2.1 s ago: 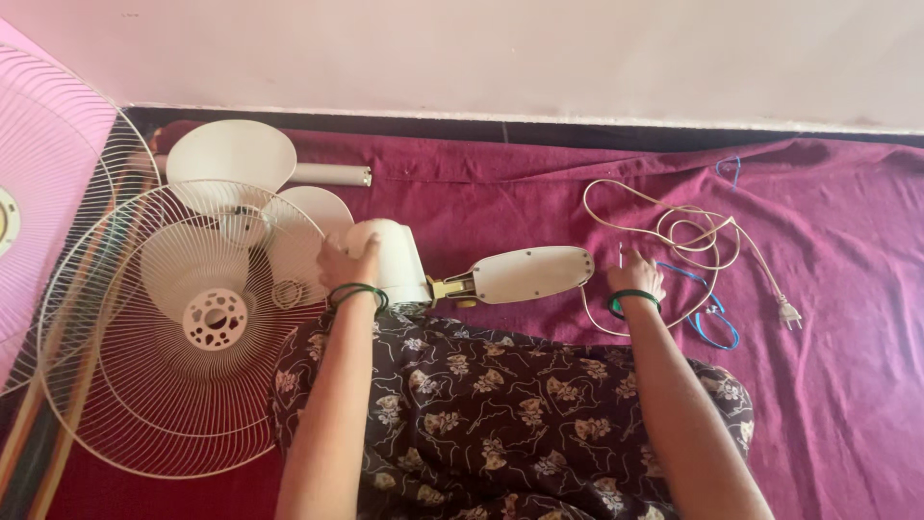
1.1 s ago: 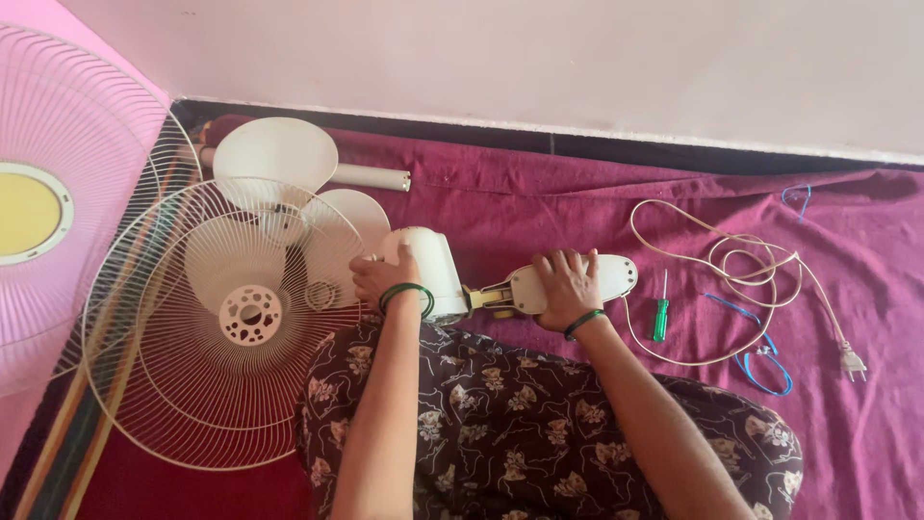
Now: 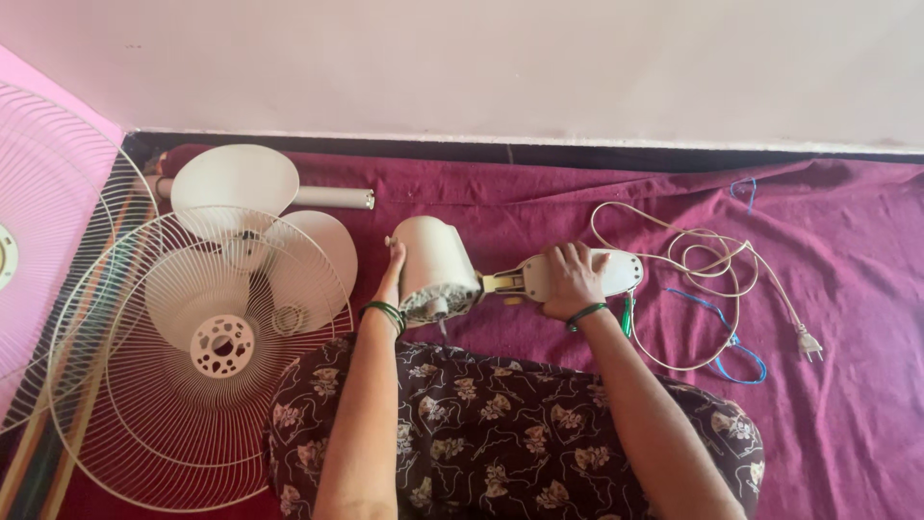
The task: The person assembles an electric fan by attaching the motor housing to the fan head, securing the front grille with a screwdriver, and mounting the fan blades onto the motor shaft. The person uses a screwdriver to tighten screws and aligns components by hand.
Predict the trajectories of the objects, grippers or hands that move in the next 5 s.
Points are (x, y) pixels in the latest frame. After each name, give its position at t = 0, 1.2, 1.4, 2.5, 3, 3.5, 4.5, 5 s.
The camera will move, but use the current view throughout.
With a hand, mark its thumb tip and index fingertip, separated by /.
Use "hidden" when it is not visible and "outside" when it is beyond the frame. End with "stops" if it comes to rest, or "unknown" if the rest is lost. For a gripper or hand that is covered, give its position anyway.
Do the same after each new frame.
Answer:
cream fan motor housing with neck and cord: (440, 269) (575, 203) (559, 184) (552, 193) (551, 200) (550, 196) (543, 200) (550, 195)
left hand: (396, 243)/(416, 245) (607, 245)/(558, 128) (585, 212)/(524, 101) (574, 257)/(542, 109) (569, 254)/(544, 112) stops
right hand: (539, 305)/(547, 248) (495, 313)/(516, 246) (505, 301)/(537, 233) (607, 182)/(611, 157) (605, 173)/(611, 159) (606, 158)/(601, 87) (592, 189)/(593, 160) (604, 168)/(607, 155)

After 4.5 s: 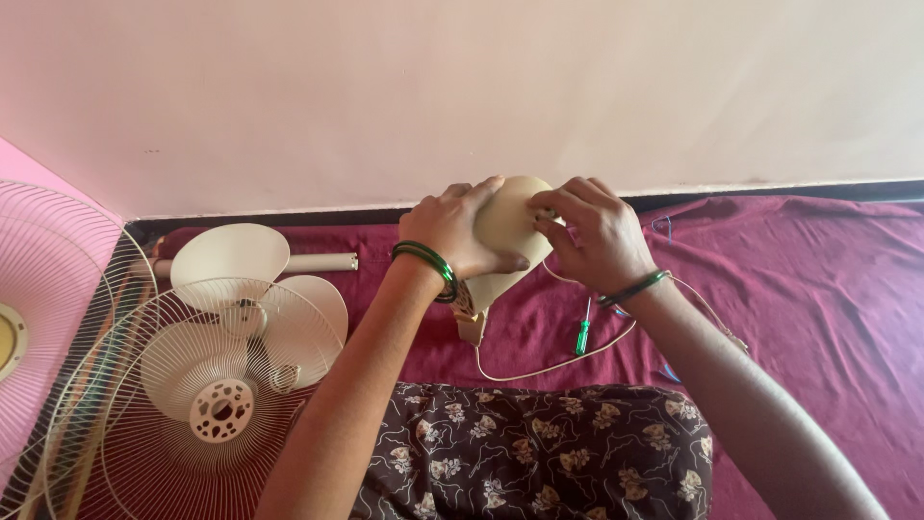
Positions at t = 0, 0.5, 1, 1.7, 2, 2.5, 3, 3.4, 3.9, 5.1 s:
left hand: (525, 273)/(494, 177) (530, 274)/(498, 175) (522, 271)/(496, 173) (520, 271)/(497, 173) (521, 272)/(497, 178) (526, 275)/(494, 176) (520, 271)/(494, 174) (519, 270)/(494, 173) (522, 273)/(494, 176) (520, 286)/(516, 183)
right hand: (539, 224)/(537, 203) (546, 208)/(547, 198) (550, 185)/(528, 166) (548, 201)/(530, 170) (546, 212)/(541, 176) (537, 211)/(552, 200) (552, 190)/(533, 173) (549, 198)/(527, 173) (539, 214)/(540, 188) (553, 194)/(533, 165)

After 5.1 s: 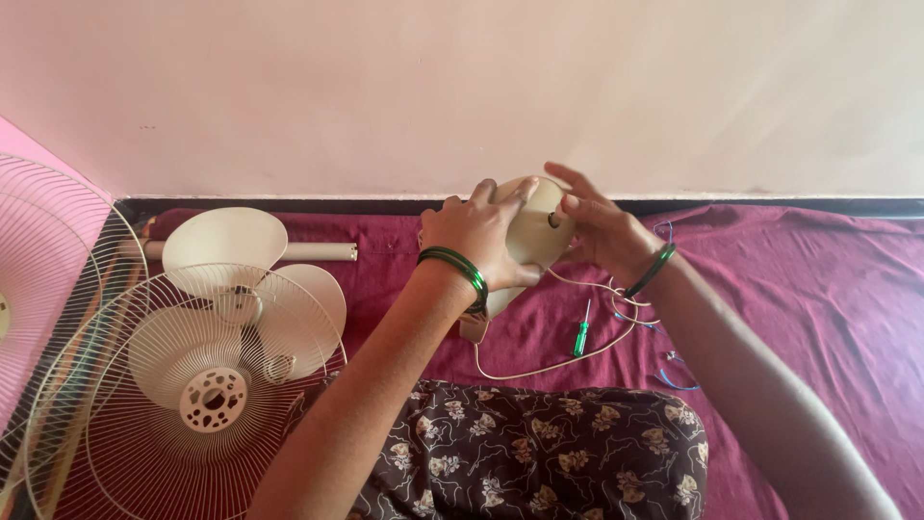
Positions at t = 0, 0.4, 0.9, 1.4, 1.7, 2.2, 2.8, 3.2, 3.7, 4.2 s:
cream fan motor housing with neck and cord: (523, 238) (528, 236) (528, 240) (508, 263) (498, 263) (518, 248) (519, 237) (527, 230) (539, 230) (540, 225)
left hand: (529, 286)/(530, 182) (528, 283)/(532, 176) (529, 290)/(519, 179) (491, 291)/(448, 235) (491, 342)/(450, 293) (513, 295)/(504, 276) (509, 332)/(438, 296) (544, 287)/(524, 149) (537, 284)/(534, 153) (536, 272)/(539, 150)
right hand: (569, 196)/(547, 165) (563, 201)/(539, 174) (550, 253)/(553, 149) (515, 297)/(480, 188) (526, 302)/(470, 207) (525, 289)/(516, 180) (520, 279)/(507, 175) (530, 257)/(513, 184) (571, 209)/(546, 172) (569, 203)/(553, 170)

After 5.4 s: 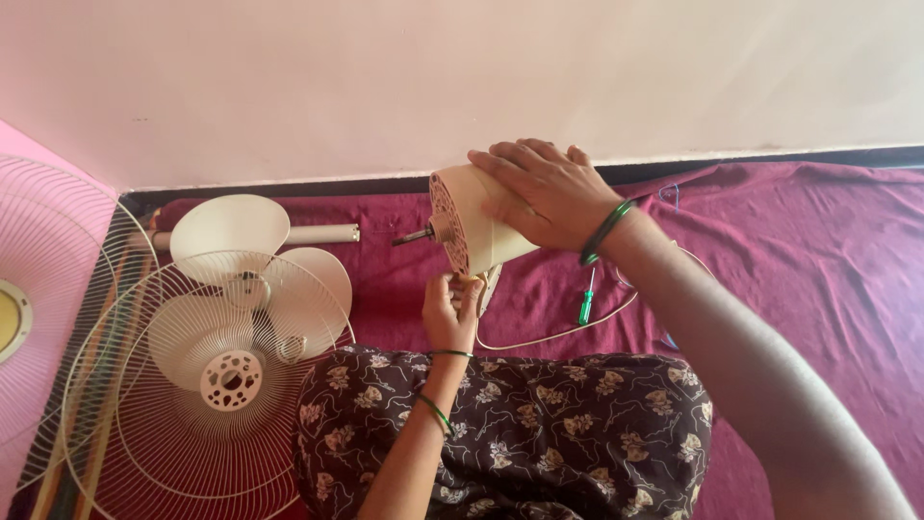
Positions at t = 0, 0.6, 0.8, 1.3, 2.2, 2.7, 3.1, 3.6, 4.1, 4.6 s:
left hand: (480, 282)/(463, 278) (483, 281)/(458, 276) (465, 275)/(466, 283) (480, 282)/(457, 272) (462, 273)/(454, 275) (461, 275)/(446, 278) (488, 305)/(496, 271) (500, 290)/(499, 259) (501, 272)/(487, 254) (504, 276)/(497, 256)
right hand: (482, 215)/(475, 152) (495, 269)/(471, 155) (496, 268)/(471, 157) (498, 268)/(469, 156) (492, 268)/(469, 157) (491, 269)/(467, 157) (504, 270)/(459, 163) (509, 270)/(468, 160) (489, 276)/(482, 158) (503, 258)/(483, 149)

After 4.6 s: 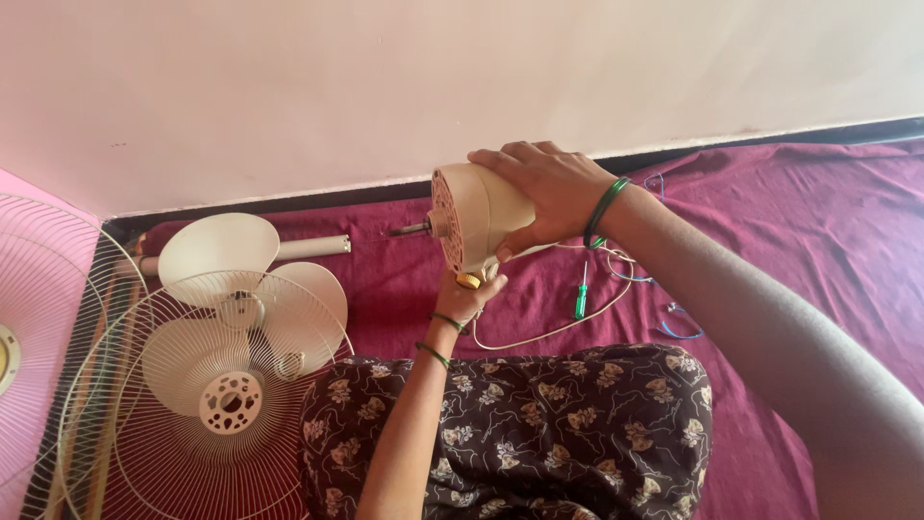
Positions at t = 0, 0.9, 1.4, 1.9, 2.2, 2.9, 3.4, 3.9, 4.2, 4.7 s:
cream fan motor housing with neck and cord: (498, 214) (512, 218) (503, 223) (510, 230) (504, 230) (494, 243) (501, 239) (491, 247) (505, 267) (480, 265)
left hand: (502, 278)/(493, 260) (502, 278)/(478, 230) (478, 281)/(461, 244) (493, 283)/(475, 252) (496, 289)/(475, 255) (486, 296)/(471, 267) (480, 287)/(468, 259) (477, 294)/(470, 272) (489, 307)/(483, 285) (492, 307)/(467, 286)
right hand: (502, 260)/(475, 154) (516, 269)/(484, 158) (560, 219)/(553, 203) (560, 218)/(563, 211) (562, 217)/(565, 206) (487, 303)/(430, 209) (544, 234)/(550, 206) (545, 231)/(546, 217) (495, 321)/(430, 235) (479, 316)/(422, 211)

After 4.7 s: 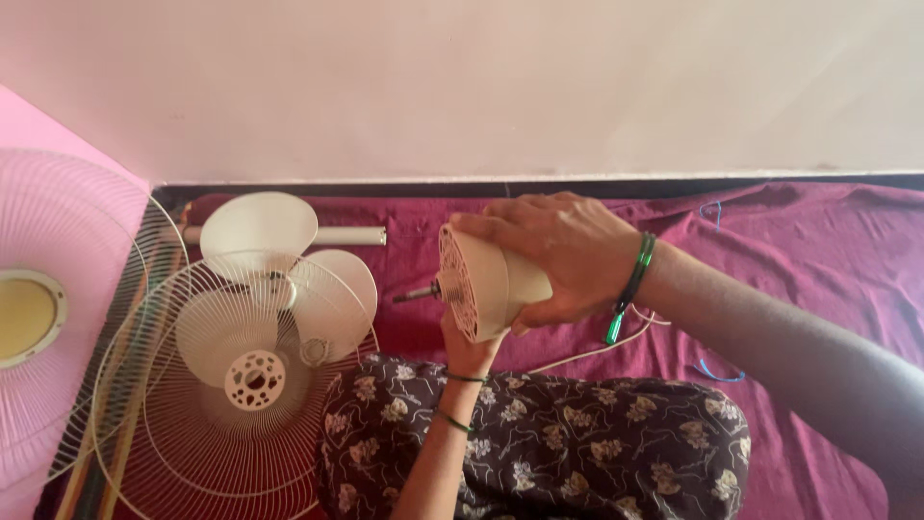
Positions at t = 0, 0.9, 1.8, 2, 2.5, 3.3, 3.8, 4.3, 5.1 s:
cream fan motor housing with neck and cord: (513, 270) (509, 271) (510, 262) (502, 260) (497, 254) (492, 254) (490, 255) (489, 257) (484, 261)
left hand: (519, 312)/(495, 287) (509, 331)/(494, 297) (502, 332)/(463, 306) (485, 326)/(463, 316) (484, 320)/(462, 311) (479, 317)/(458, 312) (476, 314)/(457, 315) (481, 318)/(450, 306) (480, 323)/(451, 323)
right hand: (508, 327)/(459, 213) (537, 318)/(455, 221) (538, 317)/(450, 212) (524, 314)/(445, 208) (510, 307)/(437, 205) (509, 310)/(430, 207) (503, 312)/(428, 209) (503, 315)/(428, 210) (496, 316)/(422, 215)

